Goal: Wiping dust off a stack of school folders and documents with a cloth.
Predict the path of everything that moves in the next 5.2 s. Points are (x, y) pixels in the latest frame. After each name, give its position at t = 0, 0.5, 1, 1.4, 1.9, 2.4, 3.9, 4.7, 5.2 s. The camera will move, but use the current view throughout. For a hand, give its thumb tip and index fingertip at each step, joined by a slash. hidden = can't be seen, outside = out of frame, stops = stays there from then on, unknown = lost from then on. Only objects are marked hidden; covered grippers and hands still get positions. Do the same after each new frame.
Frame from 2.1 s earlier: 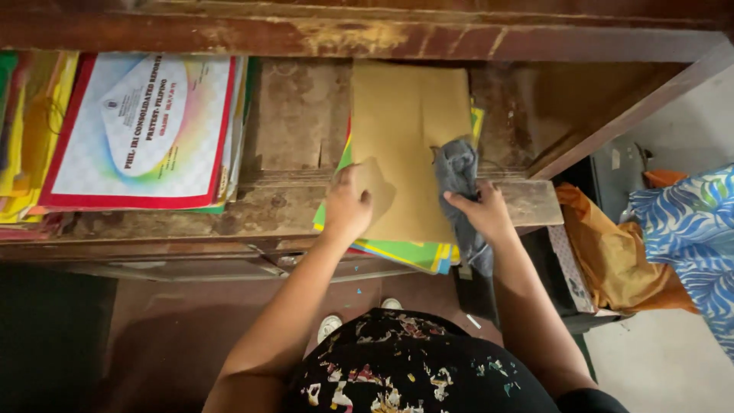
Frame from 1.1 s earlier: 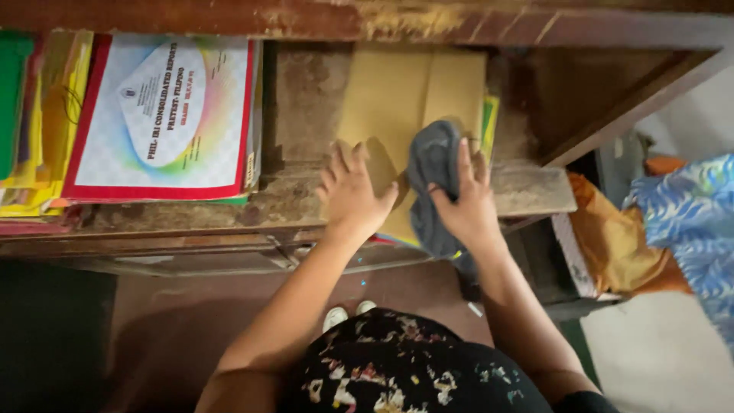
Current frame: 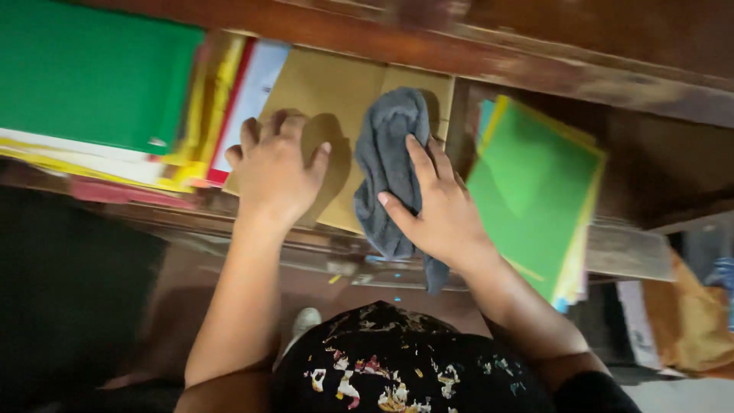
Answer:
gray cloth: (395, 172) (238, 132) (170, 73) (184, 73) (184, 89) (463, 152) (528, 138) (499, 185) (628, 205)
brown envelope with string: (338, 140) (189, 104) (113, 47) (142, 56) (141, 52) (167, 80) stops
light green folder: (531, 195) (531, 195) (531, 195) (531, 195) (531, 195) (531, 195) (532, 179) (544, 176) (526, 190)
left hand: (327, 151)/(304, 125) (140, 98)/(123, 77) (117, 57)/(90, 36) (126, 69)/(104, 40) (131, 72)/(113, 36) (354, 172)/(361, 132) (478, 223)/(464, 181) (473, 217)/(475, 175) (507, 242)/(510, 198)
right hand: (383, 199)/(410, 137) (236, 181)/(252, 104) (147, 124)/(171, 41) (161, 155)/(164, 73) (223, 143)/(208, 120) (485, 213)/(483, 178) (505, 170)/(507, 156) (486, 224)/(492, 198) (634, 232)/(655, 207)

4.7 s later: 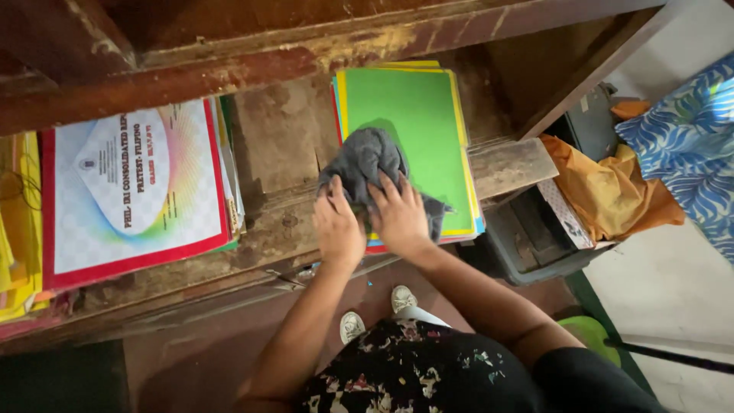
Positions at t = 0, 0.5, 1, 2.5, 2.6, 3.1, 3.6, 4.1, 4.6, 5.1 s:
gray cloth: (373, 172) (488, 147) (485, 162) (388, 199) (389, 185) (349, 158) (445, 132) (443, 134) (386, 189) (384, 193)
light green folder: (407, 149) (397, 168) (392, 170) (405, 158) (402, 159) (402, 165) (393, 169) (392, 161) (403, 161) (403, 160)
left hand: (358, 212)/(334, 176) (396, 223)/(381, 183) (467, 243)/(434, 189) (359, 219)/(344, 210) (357, 220)/(346, 210) (354, 218)/(350, 208) (347, 218)/(347, 208) (350, 218)/(345, 207) (340, 206)/(349, 210) (347, 205)/(350, 205)
right hand: (375, 213)/(372, 187) (503, 169)/(507, 141) (498, 183)/(498, 157) (386, 245)/(365, 214) (385, 220)/(372, 195) (340, 191)/(328, 170) (416, 153)/(424, 139) (417, 169)/(418, 145) (365, 248)/(361, 198) (366, 240)/(360, 205)

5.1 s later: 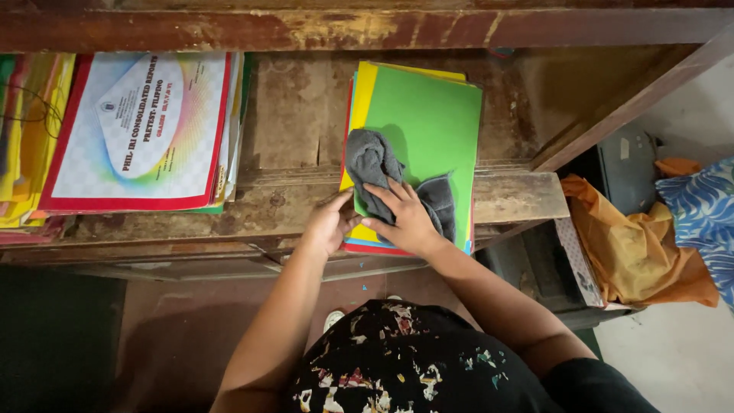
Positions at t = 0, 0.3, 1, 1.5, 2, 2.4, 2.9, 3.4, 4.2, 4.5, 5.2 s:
gray cloth: (390, 180) (390, 184) (391, 192) (491, 183) (506, 224) (442, 164) (468, 113) (424, 116) (441, 210) (490, 148) (543, 139)
light green folder: (419, 155) (420, 155) (417, 159) (409, 130) (398, 136) (386, 149) (381, 157) (383, 162) (392, 149) (402, 150) (411, 163)
left hand: (353, 187)/(356, 189) (355, 187)/(358, 188) (358, 198)/(358, 196) (314, 176)/(294, 144) (397, 210)/(418, 181) (393, 233)/(406, 219) (386, 237)/(406, 213) (385, 238)/(405, 214) (391, 238)/(379, 179) (426, 244)/(425, 203) (409, 230)/(406, 199)
right hand: (363, 223)/(363, 187) (364, 206)/(365, 182) (371, 195)/(374, 177) (502, 171)/(509, 154) (508, 206)/(519, 195) (456, 209)/(449, 170) (435, 130)/(439, 105) (400, 141)/(394, 116) (421, 238)/(401, 217) (495, 190)/(482, 155) (555, 184)/(528, 135)

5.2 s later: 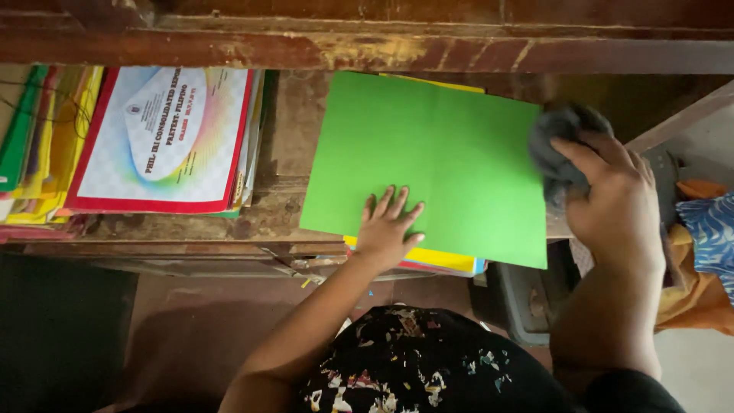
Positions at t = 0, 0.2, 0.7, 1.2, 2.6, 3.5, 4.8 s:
gray cloth: (567, 147) (454, 146) (457, 118) (327, 167) (575, 151) (479, 191) (426, 202)
light green folder: (429, 166) (424, 162) (419, 157) (420, 155) (509, 151) (487, 161) (375, 148)
left hand: (425, 234)/(422, 203) (421, 243)/(417, 211) (413, 241)/(417, 206) (407, 235)/(392, 215) (491, 252)/(492, 188) (434, 196)/(429, 179) (325, 196)/(313, 174)
right hand: (577, 193)/(551, 142) (454, 186)/(422, 158) (430, 120)/(435, 94) (310, 192)/(295, 185) (574, 150)/(594, 123) (458, 203)/(500, 174) (428, 206)/(451, 168)

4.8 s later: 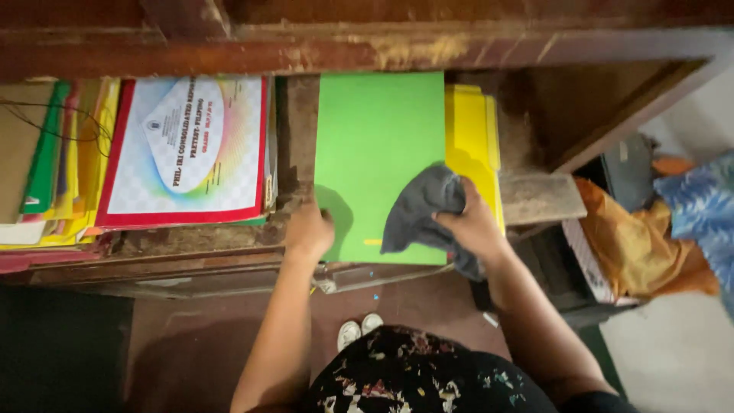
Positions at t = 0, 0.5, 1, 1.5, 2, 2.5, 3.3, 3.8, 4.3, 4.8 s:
gray cloth: (429, 213) (406, 216) (341, 227) (217, 212) (121, 140) (110, 139) (243, 204) (329, 205) (444, 211) (486, 146)
light green folder: (381, 166) (362, 178) (275, 187) (110, 174) (18, 123) (13, 114) outside outside hidden hidden
glossy yellow folder: (468, 149) (468, 149) (468, 149) (468, 149) (468, 149) (468, 149) (468, 149) (468, 149) (468, 149) (479, 132)
left hand: (332, 214)/(318, 193) (325, 212)/(302, 187) (222, 220)/(220, 196) (54, 207)/(58, 178) outside (8, 126)/outside (146, 237)/(147, 188) (297, 256)/(292, 209) (420, 242)/(421, 230) (402, 237)/(401, 230)
right hand: (432, 217)/(451, 180) (416, 220)/(432, 177) (349, 231)/(361, 191) (223, 216)/(236, 156) (134, 143)/(151, 83) (126, 150)/(108, 92) (233, 229)/(179, 178) (356, 235)/(336, 167) (439, 218)/(423, 185) (439, 125)/(449, 128)

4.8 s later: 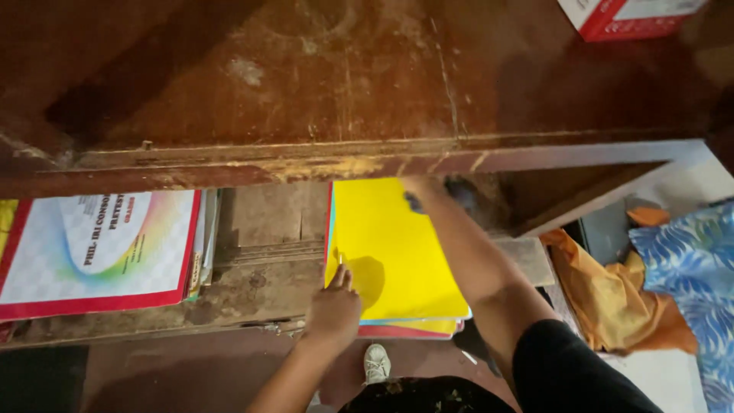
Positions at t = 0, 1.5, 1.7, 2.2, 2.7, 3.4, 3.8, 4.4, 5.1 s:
gray cloth: (447, 195) (469, 282) (433, 292) (424, 288) (456, 281) (484, 310) (416, 301) (438, 220) (462, 206)
glossy yellow folder: (396, 247) (382, 239) (379, 238) (376, 237) (378, 233) (406, 251) (425, 257) (405, 259) (400, 255)
left hand: (350, 308)/(352, 294) (357, 285)/(329, 247) (350, 270)/(324, 244) (340, 269)/(319, 241) (346, 289)/(329, 247) (413, 322)/(411, 281) (381, 278)/(394, 263) (355, 291)/(356, 270) (348, 283)/(348, 265)
right hand: (396, 174)/(410, 173) (479, 277)/(501, 247) (435, 295)/(455, 261) (428, 296)/(450, 261) (462, 288)/(486, 257) (464, 287)/(463, 258) (401, 296)/(405, 254) (411, 223)/(418, 193) (443, 191)/(449, 163)

